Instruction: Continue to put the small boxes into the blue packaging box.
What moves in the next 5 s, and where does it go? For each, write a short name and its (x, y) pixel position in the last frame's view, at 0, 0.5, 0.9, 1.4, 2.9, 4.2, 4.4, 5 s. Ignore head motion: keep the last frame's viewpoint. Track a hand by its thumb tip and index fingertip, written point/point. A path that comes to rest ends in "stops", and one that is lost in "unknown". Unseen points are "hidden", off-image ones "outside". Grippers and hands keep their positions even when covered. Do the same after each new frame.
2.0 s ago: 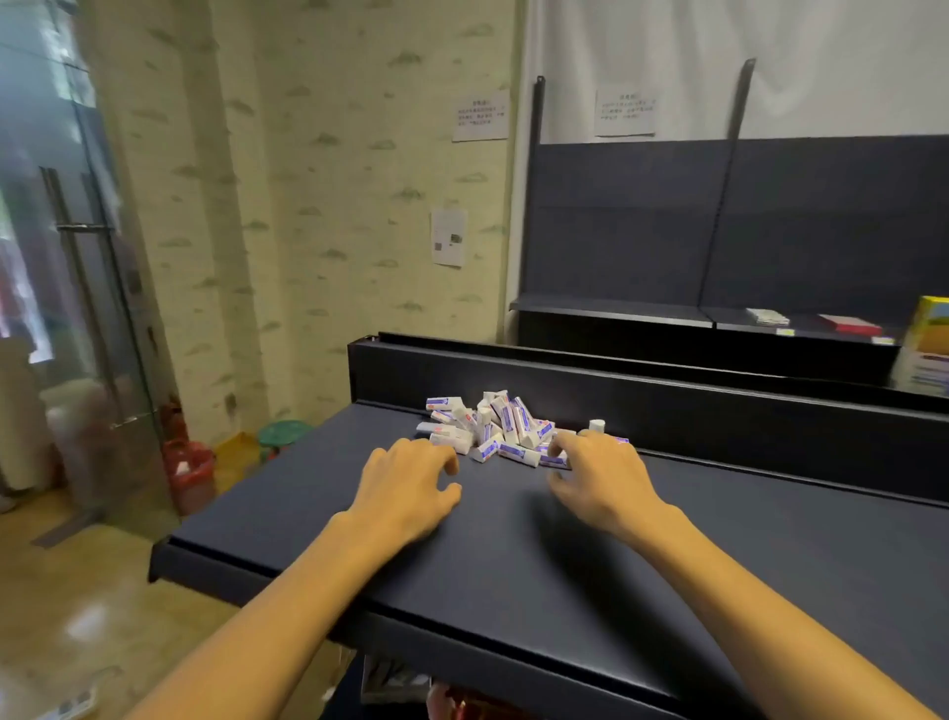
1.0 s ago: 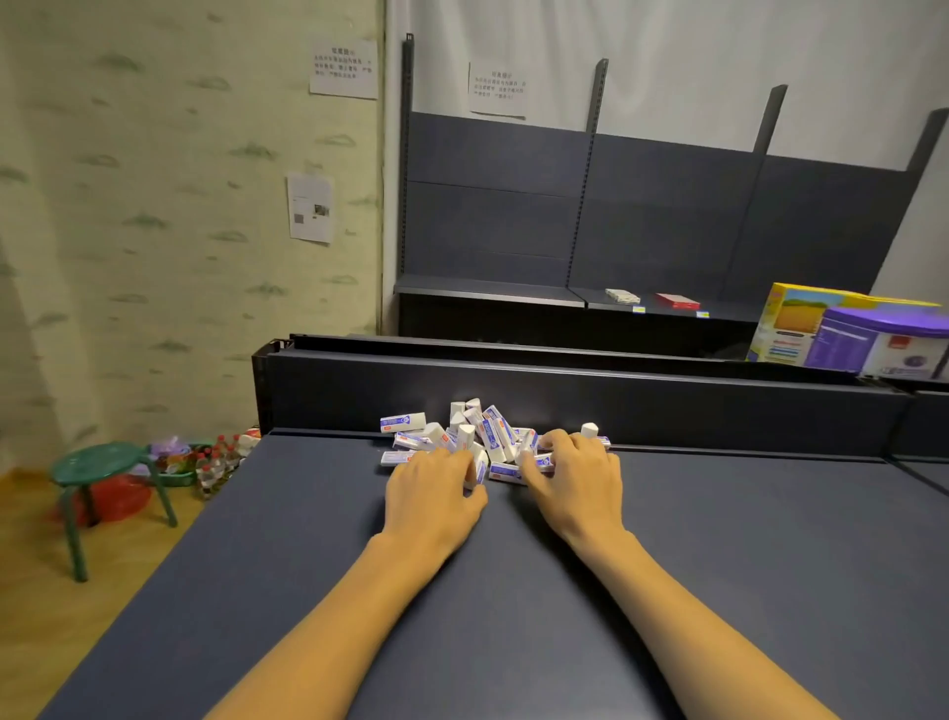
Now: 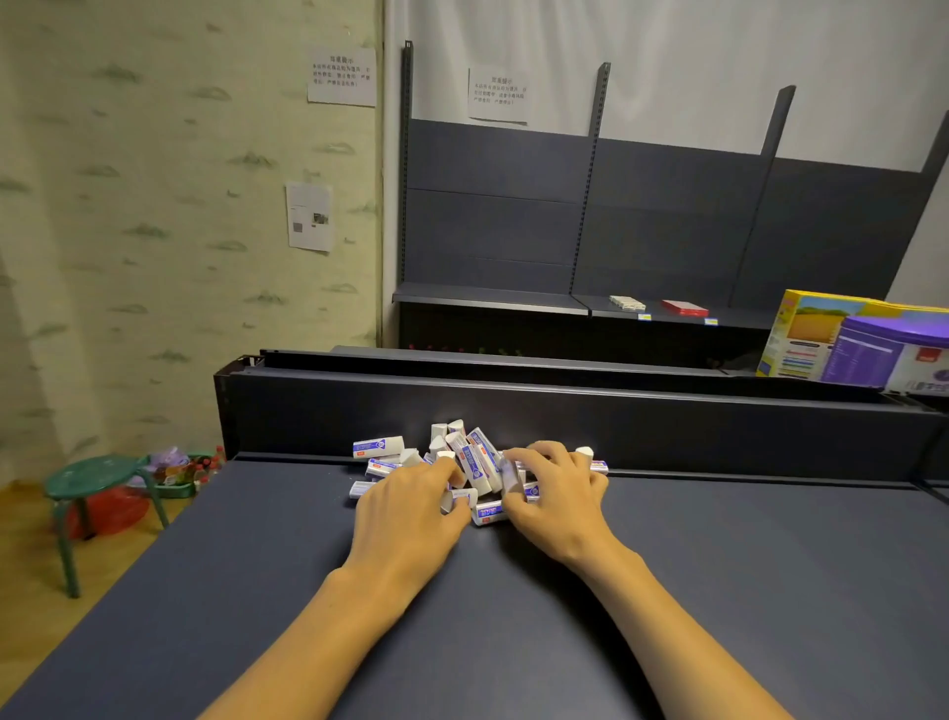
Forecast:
small white and blue box: (461, 497) (452, 496) (451, 501) (437, 518) (796, 648) outside outside outside
small white and blue box: (512, 475) (511, 476) (515, 477) (523, 498) outside outside outside outside
left hand: (468, 480)/(462, 470) (464, 478)/(454, 469) (458, 499)/(461, 485) (436, 524)/(446, 500) outside/(875, 663) outside outside outside
right hand: (509, 473)/(500, 451) (502, 488)/(500, 462) (495, 487)/(500, 457) (487, 509)/(507, 490) outside outside outside outside

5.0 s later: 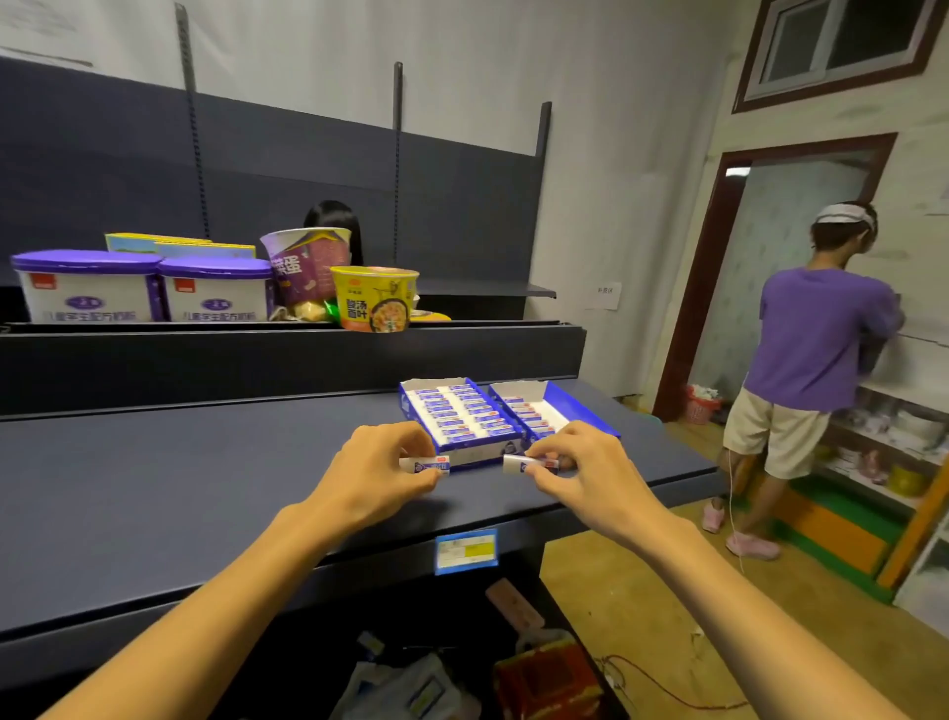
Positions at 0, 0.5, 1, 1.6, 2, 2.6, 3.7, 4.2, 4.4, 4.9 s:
small white and blue box: (424, 465) (491, 434) (489, 414) (514, 404) (514, 402) (520, 404) (566, 436) stops
small white and blue box: (528, 465) (581, 432) (563, 426) (551, 432) (549, 436) (557, 432) hidden hidden hidden (555, 433)
left hand: (443, 468)/(431, 451) (504, 434)/(490, 423) (506, 412)/(492, 399) (527, 403)/(513, 393) (526, 401)/(511, 394) (531, 405)/(519, 395) (573, 433)/(564, 423) (559, 439)/(558, 432) (559, 441)/(554, 432) (534, 412)/(527, 399)
right hand: (525, 465)/(522, 444) (582, 433)/(577, 420) (561, 427)/(559, 417) (547, 430)/(543, 425) (541, 436)/(535, 429) (542, 434)/(539, 424) (577, 412)/(574, 405) (578, 412)/(574, 408) (576, 414)/(572, 409) (548, 391)/(539, 379)

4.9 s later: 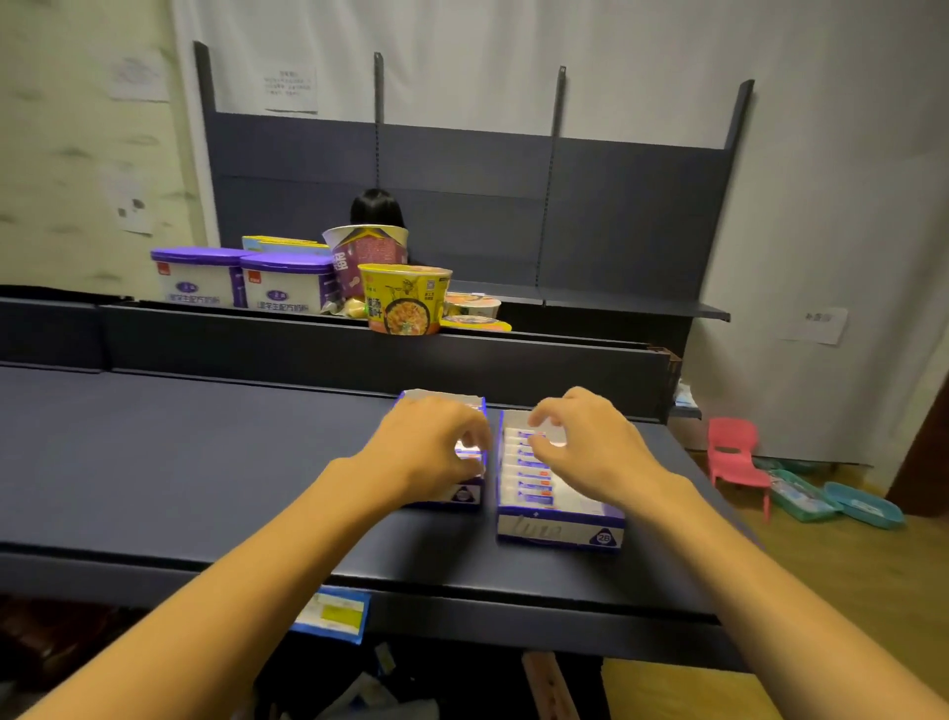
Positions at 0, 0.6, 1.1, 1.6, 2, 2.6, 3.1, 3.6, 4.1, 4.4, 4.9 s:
left hand: (487, 456)/(491, 436) (100, 441)/(114, 412) outside outside outside outside outside outside outside outside outside
right hand: (523, 432)/(525, 413) (184, 436)/(202, 406) outside outside outside outside outside outside outside outside outside

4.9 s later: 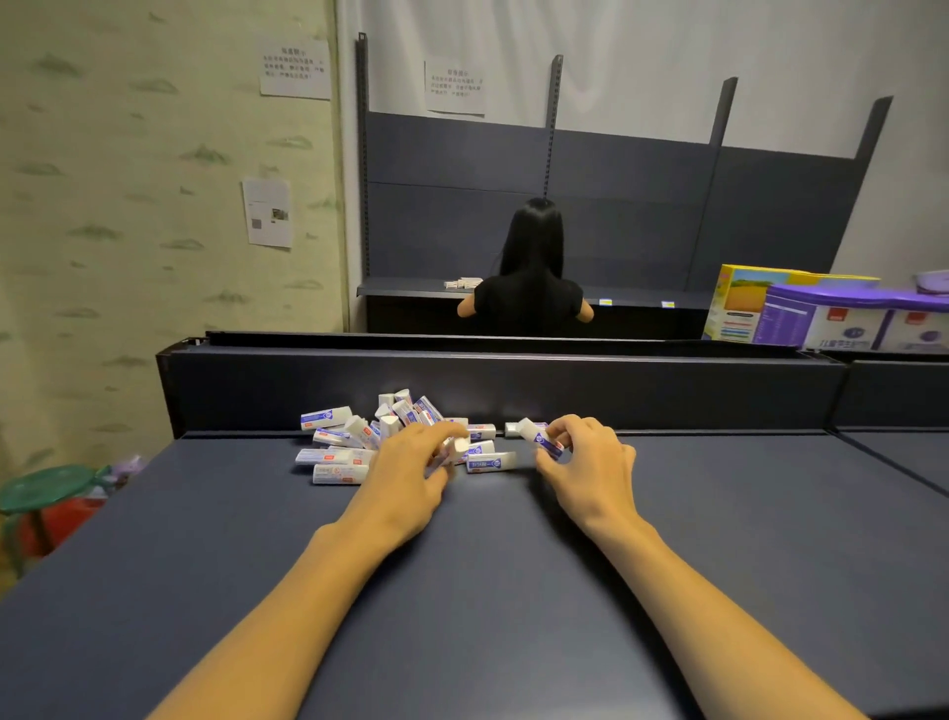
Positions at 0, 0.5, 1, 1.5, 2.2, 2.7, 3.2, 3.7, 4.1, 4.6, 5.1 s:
small white and blue box: (448, 453) (488, 496) (711, 559) outside outside outside outside outside outside outside outside
small white and blue box: (540, 438) (568, 490) (830, 537) outside outside outside outside outside outside outside outside
left hand: (446, 464)/(470, 434) (505, 518)/(489, 493) (755, 597)/(710, 558) outside outside outside outside outside outside outside outside
right hand: (543, 443)/(545, 436) (572, 508)/(577, 496) (844, 558)/(848, 524) outside outside outside outside outside outside outside outside

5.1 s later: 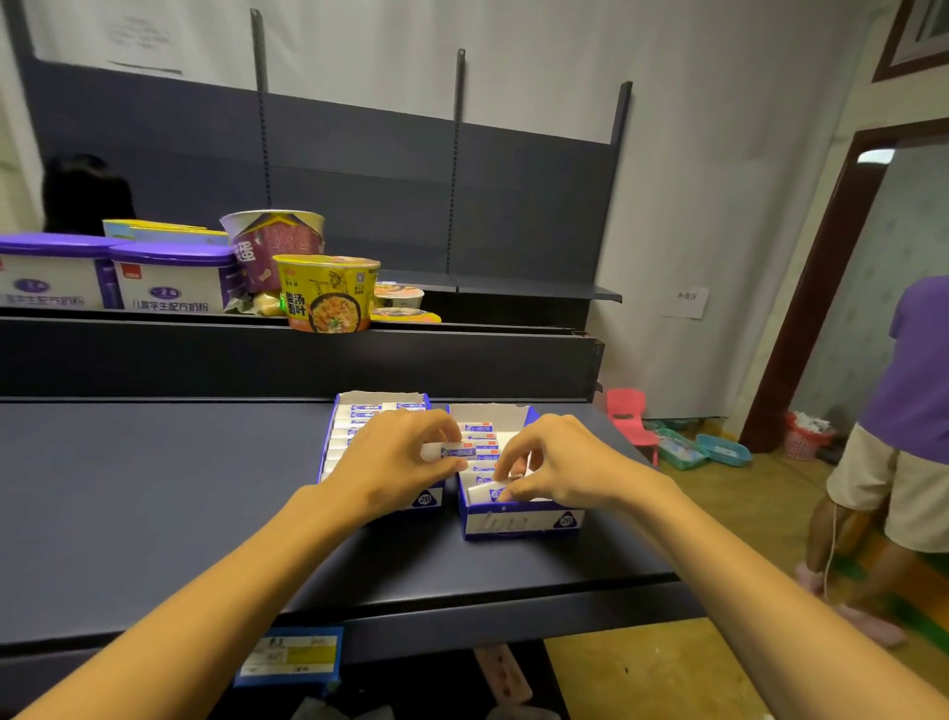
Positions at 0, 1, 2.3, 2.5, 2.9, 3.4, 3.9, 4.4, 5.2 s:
small white and blue box: (448, 451) (450, 451) (500, 406) (512, 407) (518, 400) (522, 403) (521, 410) (523, 413) (521, 425)
left hand: (468, 459)/(462, 434) (471, 457)/(463, 432) (513, 415)/(512, 396) (524, 413)/(521, 396) (523, 408)/(518, 392) (528, 409)/(520, 394) (532, 411)/(522, 394) (525, 405)/(518, 400) (526, 415)/(513, 406)
right hand: (495, 491)/(490, 474) (504, 495)/(491, 491) (542, 404)/(544, 385) (556, 396)/(557, 379) (562, 409)/(559, 398) (559, 412)/(555, 404) (549, 413)/(549, 409) (534, 415)/(536, 424) (536, 416)/(536, 424)

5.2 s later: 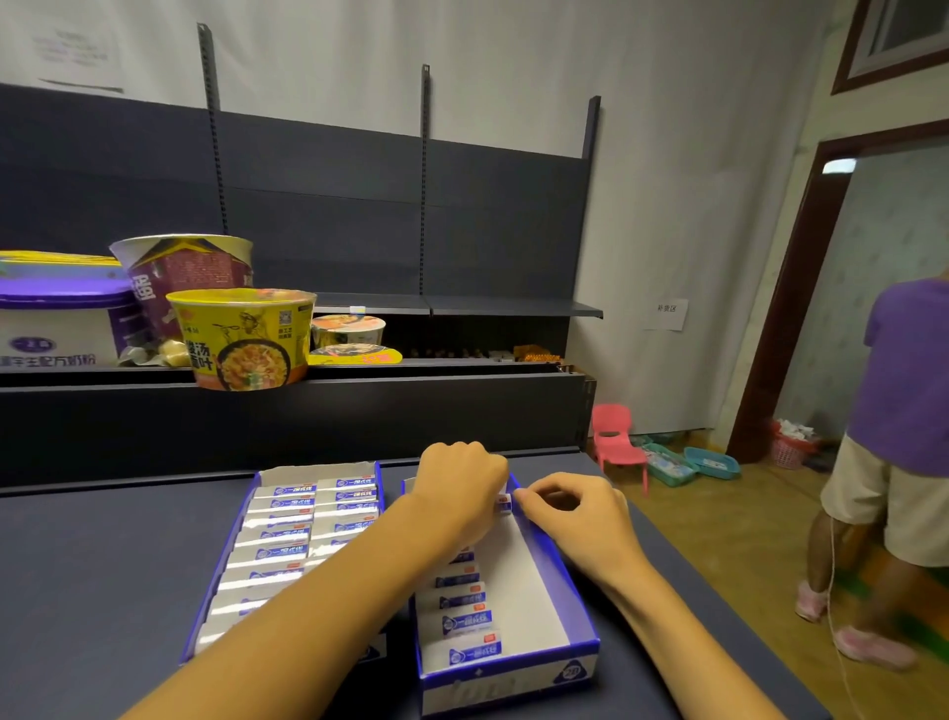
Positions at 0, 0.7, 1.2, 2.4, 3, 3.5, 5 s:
left hand: (507, 485)/(490, 471) (422, 456)/(417, 431) (122, 574)/(116, 528) unknown
right hand: (520, 489)/(521, 499) (503, 456)/(509, 445) (185, 529)/(203, 479) unknown

